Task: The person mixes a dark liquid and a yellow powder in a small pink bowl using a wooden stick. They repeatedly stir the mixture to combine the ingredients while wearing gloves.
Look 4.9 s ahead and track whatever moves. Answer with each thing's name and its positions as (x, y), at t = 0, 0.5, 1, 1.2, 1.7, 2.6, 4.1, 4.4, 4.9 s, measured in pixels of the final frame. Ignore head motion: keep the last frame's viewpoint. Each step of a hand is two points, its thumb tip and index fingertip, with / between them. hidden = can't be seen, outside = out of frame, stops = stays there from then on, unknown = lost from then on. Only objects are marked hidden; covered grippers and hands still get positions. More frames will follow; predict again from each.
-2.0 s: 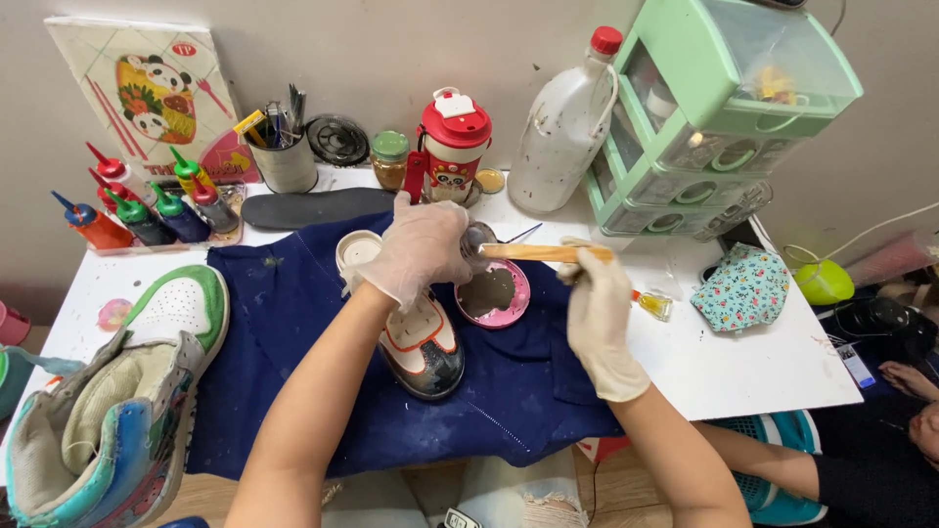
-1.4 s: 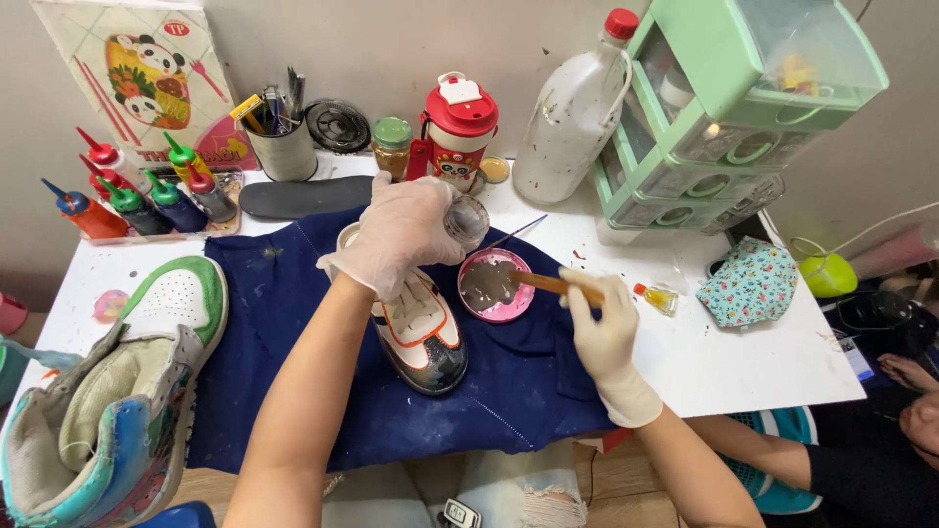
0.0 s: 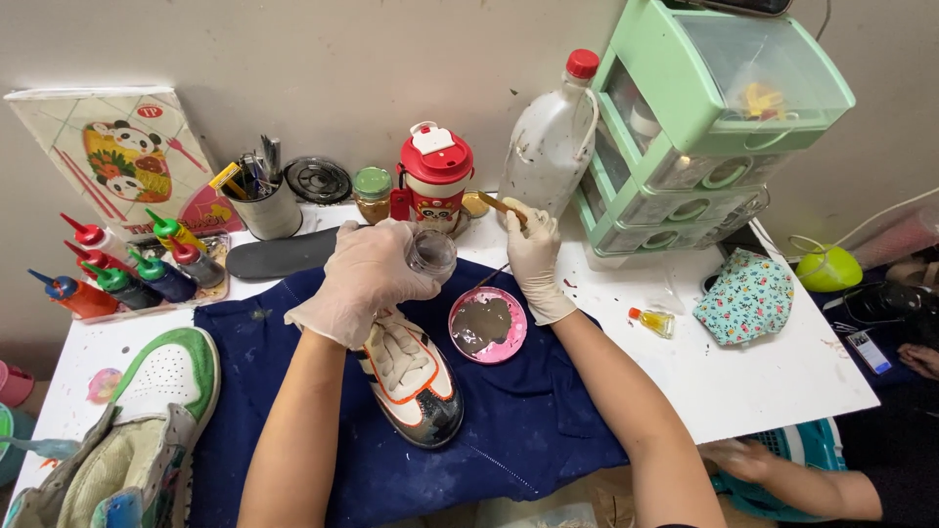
wooden stick: (506, 208) (500, 213) (502, 209) (503, 217) (540, 243) (536, 252) (519, 258) (523, 256) (528, 253)
clear plastic jar with dark residue: (431, 254) (431, 253) (433, 255) (435, 254) (442, 262) (452, 271) (428, 269) (418, 278) hidden
left hand: (439, 278)/(422, 251) (439, 287)/(417, 247) (433, 284)/(417, 254) (429, 289)/(417, 257) (436, 282)/(434, 253) (448, 286)/(434, 268) (427, 303)/(416, 262) (415, 314)/(404, 269) (479, 244)/(462, 230)
right hand: (511, 215)/(510, 203) (505, 218)/(502, 209) (514, 216)/(510, 210) (516, 215)/(514, 212) (568, 236)/(561, 232) (571, 242)/(559, 242) (535, 256)/(530, 251) (536, 254)/(533, 244) (545, 247)/(544, 240)

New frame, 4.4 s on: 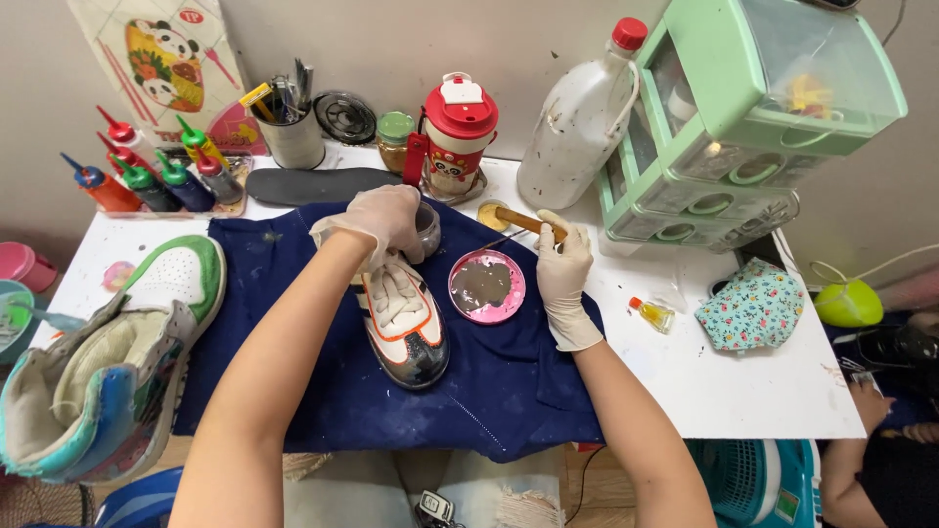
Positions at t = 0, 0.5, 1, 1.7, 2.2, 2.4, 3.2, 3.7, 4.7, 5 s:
wooden stick: (531, 224) (537, 222) (535, 218) (538, 219) (536, 218) (535, 218) (537, 217) (557, 221) (522, 324) (518, 321)
small cup of yellow powder: (493, 216) (493, 216) hidden hidden hidden hidden hidden (508, 206) (491, 263) (490, 263)
left hand: (414, 261)/(411, 218) (487, 202)/(473, 186) (495, 200)/(496, 190) (495, 194)/(498, 199) (492, 204)/(497, 202) (493, 213)/(498, 203) (497, 218)/(497, 204) (503, 213)/(513, 197) (465, 286)/(509, 269) (468, 286)/(511, 267)
right hand: (544, 225)/(543, 214) (554, 219)/(554, 211) (555, 215)/(553, 209) (554, 215)/(552, 208) (552, 214)/(550, 210) (550, 216)/(548, 211) (555, 213)/(552, 208) (565, 221)/(564, 213) (533, 346)/(520, 338) (533, 350)/(520, 339)

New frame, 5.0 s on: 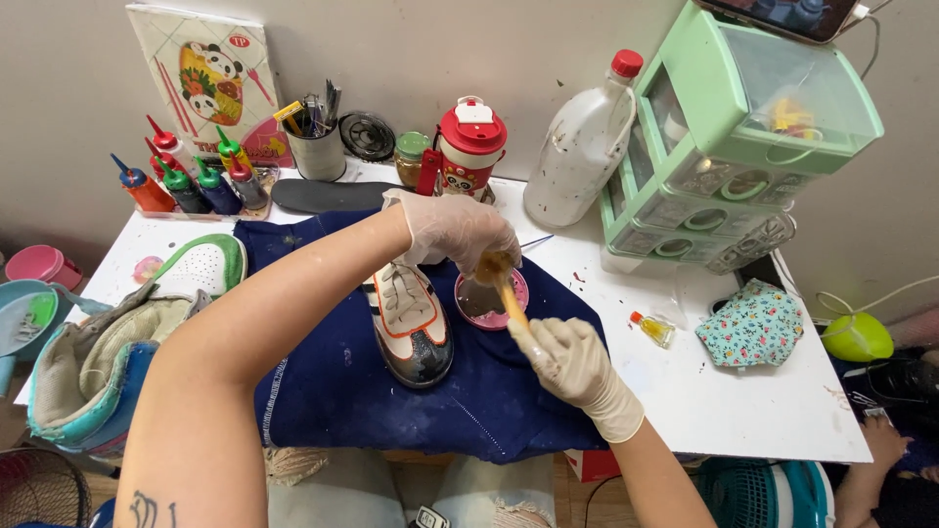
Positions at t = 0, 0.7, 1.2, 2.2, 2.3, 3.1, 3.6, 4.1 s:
wooden stick: (516, 314) (575, 266) (502, 210) (518, 304) (518, 273) (500, 241) (507, 241) (499, 215)
small cup of yellow powder: (493, 267) (478, 234) (388, 179) (368, 182) (379, 182) (454, 230) (426, 214) (414, 227)
left hand: (471, 283)/(512, 268) (462, 257)/(494, 222) (397, 198)/(391, 154) (379, 193)/(375, 159) (389, 198)/(386, 170) (465, 248)/(456, 221) (446, 236)/(438, 200) (410, 252)/(429, 209)
right hand: (530, 342)/(518, 330) (602, 277)/(602, 271) (533, 202)/(523, 195) (528, 303)/(520, 301) (544, 279)/(529, 274) (493, 238)/(486, 241) (531, 235)/(532, 241) (534, 212)/(523, 205)

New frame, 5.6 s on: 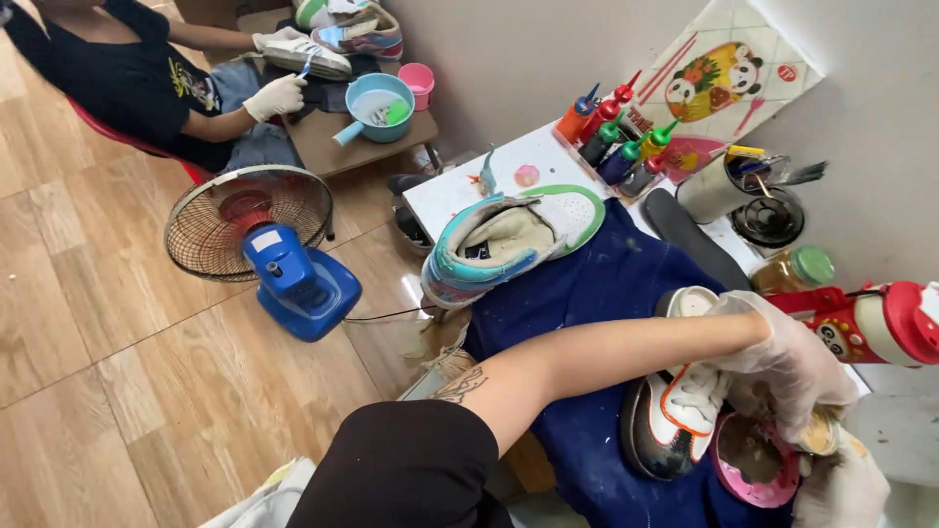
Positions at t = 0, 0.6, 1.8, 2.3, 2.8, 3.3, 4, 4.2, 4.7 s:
wooden stick: hidden (839, 424) (866, 466) (881, 481) (880, 488) (891, 498) (902, 517) outside outside
small cup of yellow powder: (819, 433) (813, 376) (788, 394) (805, 401) (807, 408) (814, 417) (826, 452) (834, 478) (804, 487)
left hand: (784, 435)/(816, 427) (778, 386)/(803, 381) (771, 411)/(817, 383) (789, 422)/(835, 398) (781, 423)/(841, 397) (776, 417)/(841, 422) (786, 455)/(853, 459) (807, 495)/(855, 474) outside/(816, 469)
right hand: (810, 457)/(813, 422) (878, 456)/(888, 451) (910, 499)/(900, 485) (933, 519)/(915, 500) (937, 525)/(918, 515) outside outside outside outside

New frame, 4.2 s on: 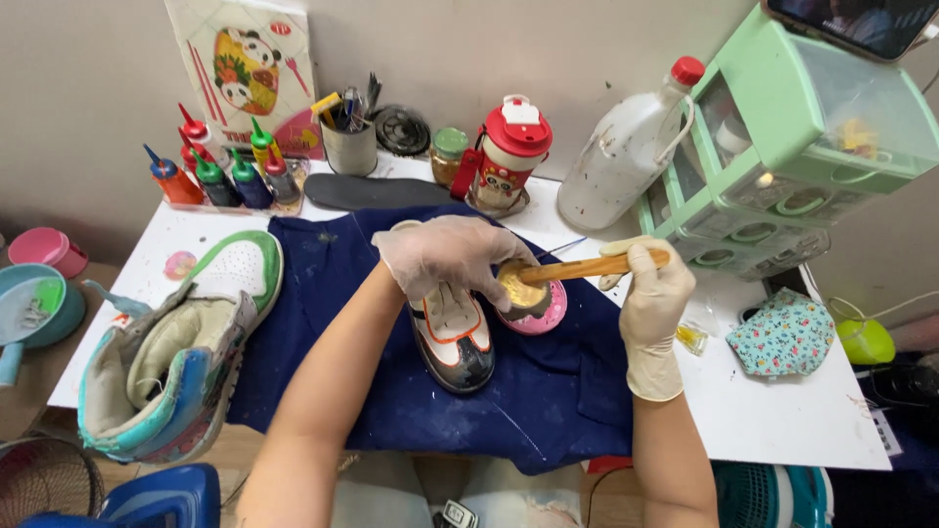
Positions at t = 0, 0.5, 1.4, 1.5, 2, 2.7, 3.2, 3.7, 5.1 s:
wooden stick: (591, 267) (599, 299) (588, 289) (586, 295) (575, 292) (603, 289) (595, 312) (603, 311) (587, 316)
small cup of yellow powder: (522, 286) (522, 305) (522, 304) (521, 303) (522, 300) (532, 283) stops
left hand: (514, 315)/(534, 269) (544, 341)/(523, 285) (522, 331)/(523, 285) (522, 328)/(522, 284) (528, 325)/(528, 277) (526, 310)/(543, 265) (517, 311)/(518, 278) (524, 286)/(535, 271) (532, 274)/(551, 273)
right hand: (632, 245)/(619, 255) (631, 269)/(620, 284) (622, 269)/(608, 283) (613, 270)/(602, 286) (604, 272)/(596, 284) (595, 281)/(592, 273) (575, 309)/(566, 301) (583, 309)/(574, 300) (571, 312)/(562, 300)

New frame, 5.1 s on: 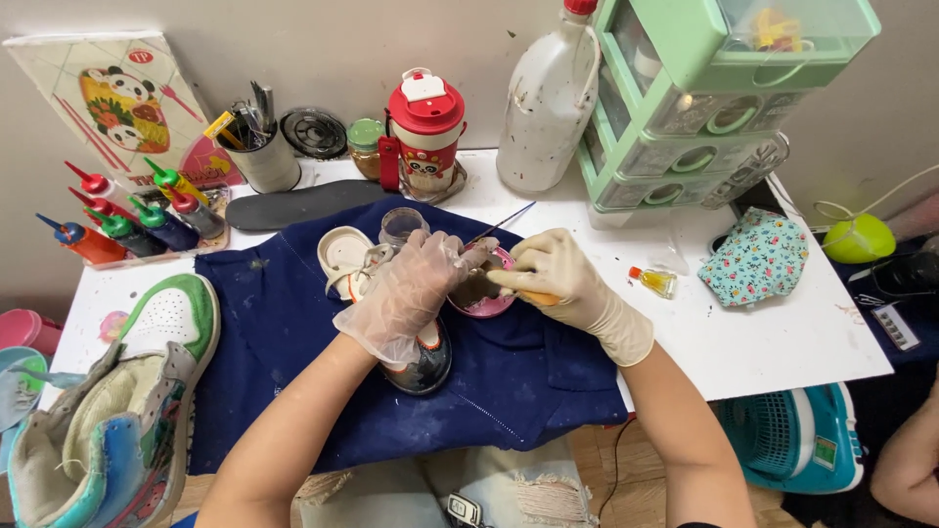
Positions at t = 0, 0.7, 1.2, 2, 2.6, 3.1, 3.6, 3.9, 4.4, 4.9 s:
wooden stick: (522, 290) (528, 286) (523, 289) (519, 293) (518, 290) (519, 284) (519, 285) (530, 284) (522, 286) (536, 277)
small cup of yellow powder: (471, 270) (474, 266) (472, 268) (470, 268) (467, 269) (471, 266) (461, 261) (458, 255) (459, 253) (467, 253)
left hand: (465, 257)/(483, 251) (458, 251)/(468, 249) (458, 267)/(480, 251) (460, 274)/(481, 250) (463, 264)/(483, 256) (463, 264)/(475, 260) (467, 260)/(478, 246) (464, 258)/(468, 251) (463, 260)/(463, 243) (470, 289)/(464, 237)
right hand: (504, 290)/(494, 279) (504, 288)/(497, 279) (504, 294)/(494, 287) (500, 293)/(496, 284) (495, 293)/(491, 284) (499, 290)/(492, 280) (496, 290)/(497, 282) (506, 284)/(501, 275) (507, 283)/(499, 273) (527, 271)/(525, 267)

